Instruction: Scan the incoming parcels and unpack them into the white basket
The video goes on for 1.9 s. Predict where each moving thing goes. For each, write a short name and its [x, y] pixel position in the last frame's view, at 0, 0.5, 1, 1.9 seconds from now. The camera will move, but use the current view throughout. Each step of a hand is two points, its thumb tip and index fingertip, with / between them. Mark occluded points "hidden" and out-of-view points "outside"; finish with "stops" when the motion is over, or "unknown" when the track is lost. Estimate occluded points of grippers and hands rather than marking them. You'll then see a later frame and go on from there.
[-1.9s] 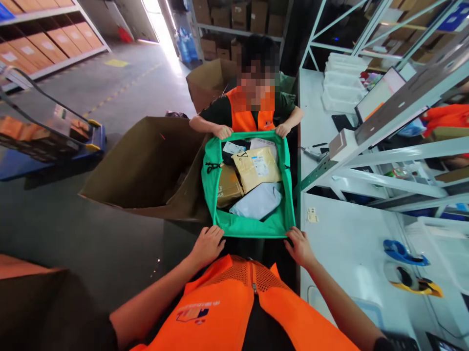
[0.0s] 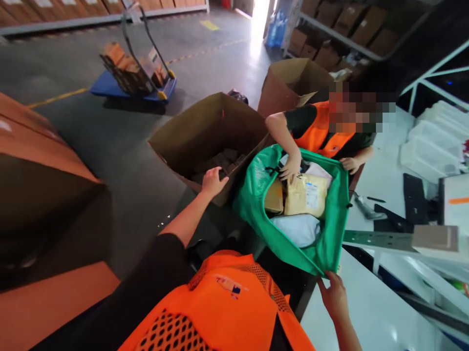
large open cardboard box: [209, 146] [203, 149] [190, 158] [209, 158]
left hand: [228, 183]/[223, 175] [218, 205]/[215, 202] [201, 216]/[199, 217] [276, 249]/[272, 246]
right hand: [318, 277]/[321, 276] [312, 266]/[315, 268] unknown

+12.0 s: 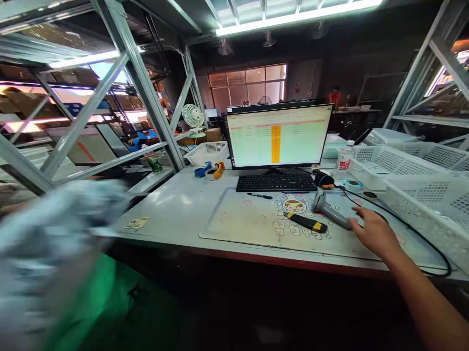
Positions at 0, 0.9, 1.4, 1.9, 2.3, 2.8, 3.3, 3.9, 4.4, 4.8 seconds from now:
pale grey plastic mailer: hidden [263, 231] [265, 235] [264, 236] [263, 232] [248, 222] [252, 220] [250, 217] [244, 219] [245, 220]
grey barcode scanner: [330, 211] [311, 196] [326, 209] [328, 211] [329, 212] stops
black computer mouse: hidden [378, 222] [378, 222] [378, 222] [378, 222] [378, 222] [378, 222] [375, 218] [364, 216] [362, 218]
right hand: [350, 217]/[352, 210] [318, 209]/[320, 199] [321, 213]/[330, 211] [295, 193]/[295, 193] [289, 187]/[290, 186] [336, 191]/[336, 189] [311, 186]/[313, 189] [374, 213]/[381, 205] [359, 218]/[365, 206] [355, 219]/[365, 207]

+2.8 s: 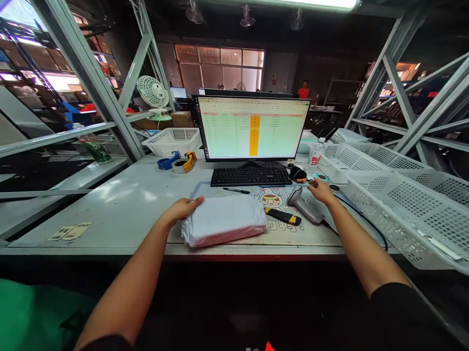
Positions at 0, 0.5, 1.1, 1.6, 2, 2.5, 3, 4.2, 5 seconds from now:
yellow and black utility knife: [283, 215] [283, 215] [283, 215] [283, 215] [283, 215] [283, 215] [268, 200] [246, 205] [229, 209]
black computer mouse: [339, 213] [339, 213] [338, 210] [330, 209] [329, 211] [329, 214] [328, 218] stops
left hand: [207, 198]/[197, 209] [222, 180]/[217, 183] [207, 201]/[203, 197] [191, 219]/[187, 218] [190, 221]/[186, 220] [192, 214]/[181, 211] [189, 210]/[190, 213] [232, 227]/[232, 226] [228, 224]/[228, 224]
right hand: [308, 186]/[308, 184] [287, 181]/[288, 184] [338, 205]/[343, 198] [326, 210]/[330, 199] [323, 211]/[331, 200] [317, 201]/[320, 192] [273, 200]/[268, 192] [243, 204]/[238, 198] [231, 211]/[223, 205]

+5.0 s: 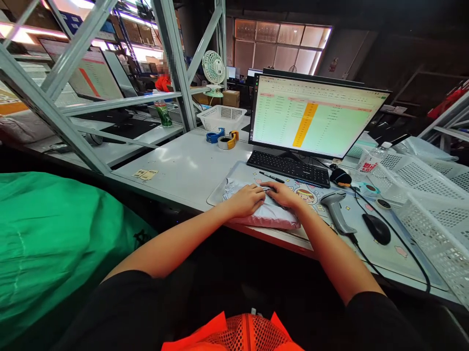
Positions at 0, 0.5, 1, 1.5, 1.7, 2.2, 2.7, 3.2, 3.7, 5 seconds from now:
pale grey plastic mailer: [262, 206] [255, 206] [256, 210] [265, 219] [255, 213] [256, 211] [256, 218] [250, 207] [245, 202] hidden
yellow and black utility knife: [270, 189] [269, 193] [268, 196] [267, 200] [273, 198] [271, 194] [323, 222] stops
flat white product box: hidden hidden hidden hidden hidden hidden hidden hidden [248, 210] [274, 194]
left hand: [264, 202]/[263, 203] [269, 200]/[261, 202] [271, 201]/[260, 203] [265, 211]/[259, 210] [259, 218]/[259, 220] [260, 215]/[261, 218] [265, 210]/[259, 216] [279, 207]/[268, 215] [257, 235]/[253, 244] [246, 207]/[249, 194]

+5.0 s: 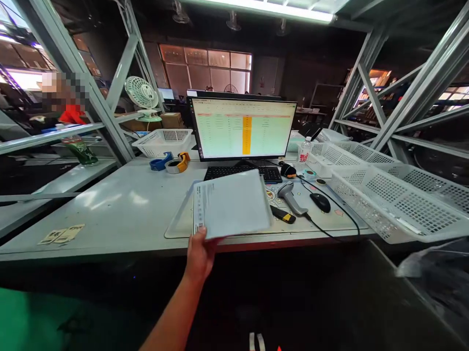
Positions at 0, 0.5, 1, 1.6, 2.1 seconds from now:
grey barcode scanner: [291, 200] [291, 200] [286, 192] [282, 189] hidden
left hand: [204, 227]/[207, 214] [223, 213]/[207, 201] [233, 219]/[209, 201] [229, 218]/[207, 203] [228, 214]/[208, 202]

